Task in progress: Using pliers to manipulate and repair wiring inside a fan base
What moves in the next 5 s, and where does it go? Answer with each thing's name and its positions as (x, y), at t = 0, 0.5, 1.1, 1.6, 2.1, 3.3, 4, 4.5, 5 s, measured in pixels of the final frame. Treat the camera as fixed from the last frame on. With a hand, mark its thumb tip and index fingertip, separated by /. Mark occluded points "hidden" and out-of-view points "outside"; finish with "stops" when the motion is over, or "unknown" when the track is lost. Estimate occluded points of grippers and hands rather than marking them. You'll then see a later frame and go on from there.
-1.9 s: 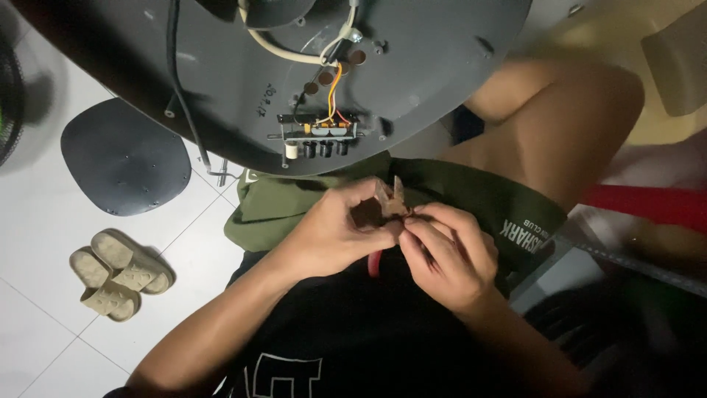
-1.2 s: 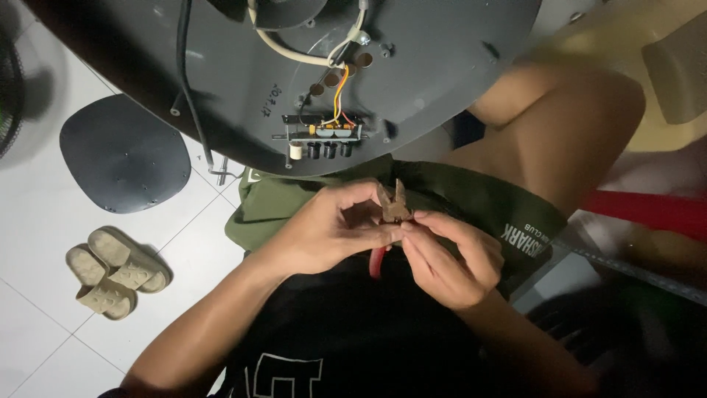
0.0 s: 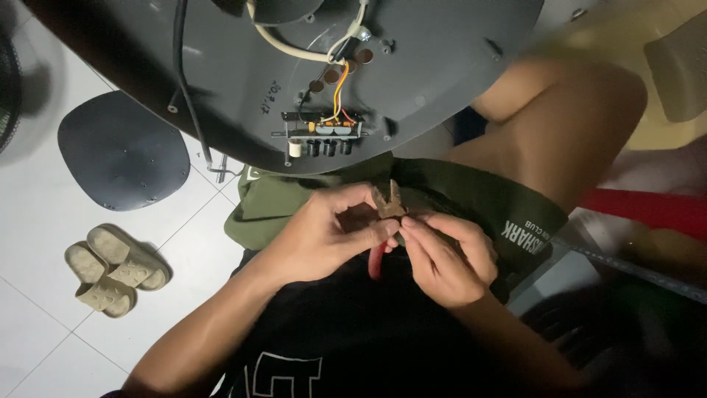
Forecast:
red-handled cutting pliers: (392, 217) (389, 216) (388, 220) (391, 228) (390, 231) (387, 221) (380, 226) (376, 225) (384, 230)
left hand: (397, 230)/(394, 234) (394, 228)/(389, 226) (389, 224)/(387, 227) (396, 239)/(384, 235) (390, 238)/(385, 242) (402, 245)/(388, 209) (381, 247)/(373, 212) (376, 247)/(370, 217) (385, 255)/(389, 230)
right hand: (409, 217)/(407, 222) (403, 217)/(402, 220) (402, 223)/(410, 220) (412, 238)/(410, 220) (405, 243)/(408, 226) (415, 239)/(408, 227) (395, 236)/(401, 231) (394, 244)/(390, 232) (400, 255)/(392, 245)

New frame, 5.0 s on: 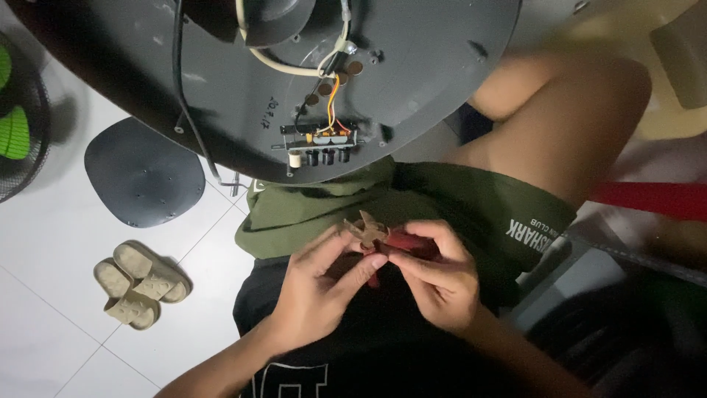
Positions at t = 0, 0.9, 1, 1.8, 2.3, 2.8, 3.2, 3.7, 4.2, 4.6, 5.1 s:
red-handled cutting pliers: (378, 240) (376, 244) (374, 244) (361, 241) (365, 234) (392, 219) (418, 177) (433, 196) (427, 211) stops
left hand: (378, 266)/(381, 241) (372, 271)/(371, 253) (371, 267)/(368, 257) (359, 262)/(364, 251) (363, 255)/(362, 246) (381, 245)/(377, 233) (416, 205)/(417, 189) (418, 220)/(418, 195) (418, 223)/(421, 209) stops
right hand: (396, 264)/(387, 255) (398, 277)/(378, 266) (396, 276)/(378, 260) (369, 254)/(375, 251) (378, 249)/(381, 243) (416, 239)/(421, 219) (483, 224)/(488, 223) (439, 216)/(446, 202) (430, 211)/(434, 213) (435, 217)/(434, 217) (434, 218)/(434, 216)

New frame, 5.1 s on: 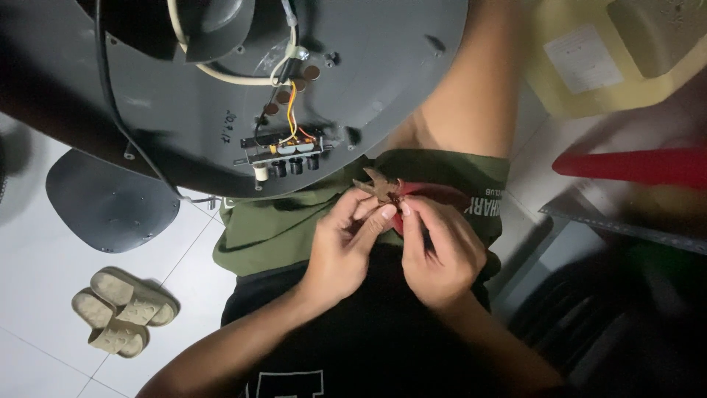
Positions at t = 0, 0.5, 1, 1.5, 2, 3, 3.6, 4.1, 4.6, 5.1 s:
red-handled cutting pliers: (394, 196) (397, 196) (399, 197) (402, 199) (405, 209) (407, 225) (403, 225) (403, 225) (391, 217) (392, 213)
left hand: (391, 211)/(393, 191) (391, 211)/(395, 198) (396, 213)/(399, 201) (401, 214)/(400, 203) (408, 221)/(406, 211) (396, 241)/(405, 227) (401, 239)/(404, 230) (397, 238)/(399, 230) (389, 231)/(390, 221) (391, 227)/(390, 220)
right hand: (403, 201)/(402, 200) (402, 203)/(400, 201) (402, 210)/(399, 198) (406, 219)/(401, 203) (421, 235)/(407, 217) (425, 256)/(407, 233) (429, 259)/(406, 236) (441, 255)/(412, 234) (436, 253)/(402, 223) (386, 225)/(398, 183)

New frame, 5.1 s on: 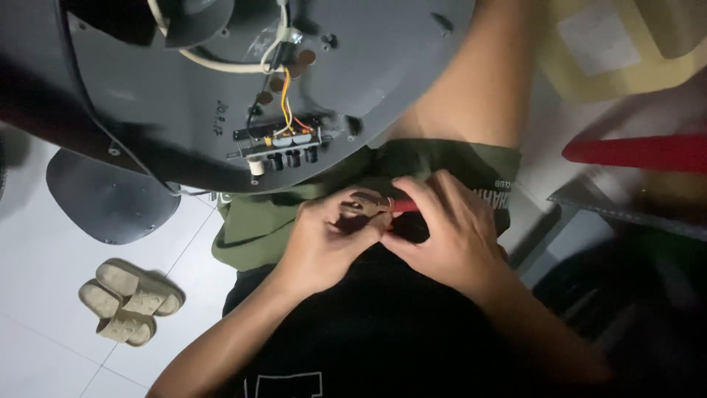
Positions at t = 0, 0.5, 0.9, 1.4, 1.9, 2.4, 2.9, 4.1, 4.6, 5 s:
red-handled cutting pliers: (389, 208) (394, 209) (398, 213) (399, 212) (399, 207) (402, 197) (402, 202) (412, 186) (413, 178) (405, 180)
left hand: (388, 221)/(386, 215) (388, 222)/(392, 218) (391, 223)/(393, 217) (394, 221)/(391, 216) (390, 218)/(391, 211) (399, 212)/(394, 201) (397, 213)/(391, 209) (407, 211)/(400, 198) (405, 204)/(403, 188) (401, 205)/(389, 186)
right hand: (384, 220)/(394, 176) (389, 225)/(407, 195) (401, 227)/(411, 205) (404, 231)/(412, 207) (411, 221)/(411, 205) (406, 214)/(412, 196) (408, 216)/(413, 201) (429, 205)/(424, 189) (429, 201)/(419, 193) (420, 204)/(413, 189)

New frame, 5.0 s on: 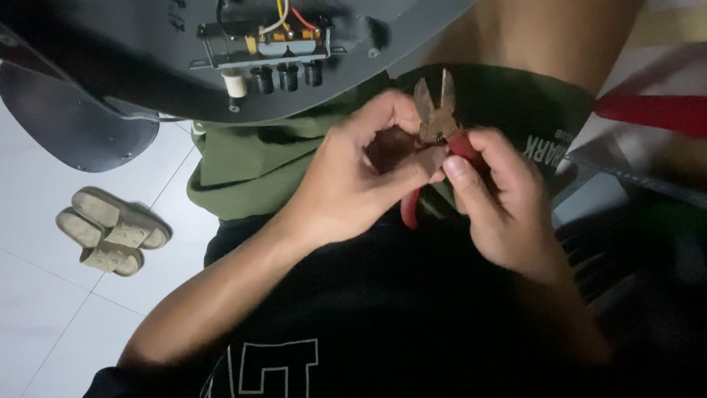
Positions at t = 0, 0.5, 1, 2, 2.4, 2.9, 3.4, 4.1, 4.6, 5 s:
red-handled cutting pliers: (442, 139) (436, 158) (430, 173) (428, 169) (417, 165) (479, 154) (516, 167) (490, 174) (469, 190) (443, 219)
left hand: (439, 168)/(429, 143) (429, 180)/(411, 173) (431, 189)/(425, 177) (417, 197)/(417, 169) (404, 189)/(408, 157) (448, 185)/(462, 148) (490, 203)/(512, 166) (473, 211)/(493, 165) (466, 215)/(470, 194) (439, 256)/(436, 240)
right hand: (452, 170)/(445, 152) (445, 185)/(448, 165) (445, 192)/(441, 172) (443, 200)/(436, 182) (424, 199)/(416, 182) (521, 156)/(413, 155) (546, 171)/(433, 150) (472, 204)/(435, 180) (458, 228)/(410, 232) (446, 249)/(417, 256)

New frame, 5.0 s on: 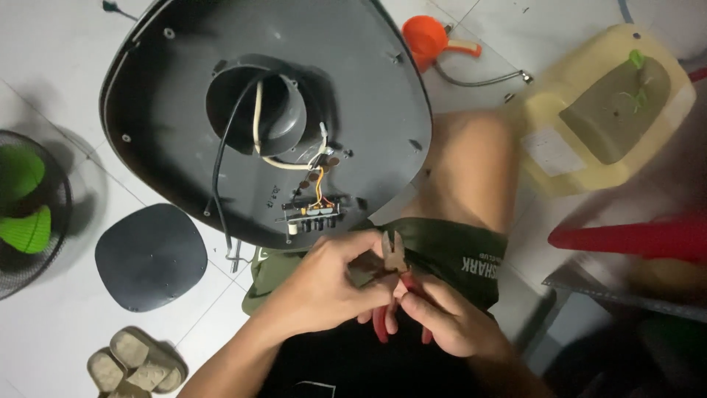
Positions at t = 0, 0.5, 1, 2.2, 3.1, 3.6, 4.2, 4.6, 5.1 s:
red-handled cutting pliers: (397, 274) (393, 280) (394, 277) (391, 276) (381, 271) (384, 268) (395, 250) (389, 254) (389, 258)
left hand: (392, 291)/(389, 281) (387, 297)/(385, 287) (389, 293)/(385, 281) (370, 293)/(389, 271) (370, 285)/(383, 263) (373, 283)/(382, 264) (377, 267)/(392, 239) (374, 271)/(387, 239) (372, 284)/(384, 246)
right hand: (404, 298)/(389, 308) (402, 305)/(391, 310) (406, 303)/(393, 301) (399, 302)/(384, 320) (391, 297)/(375, 324) (393, 293)/(375, 318) (406, 267)/(412, 248) (405, 254)/(403, 242) (402, 263)/(404, 254)

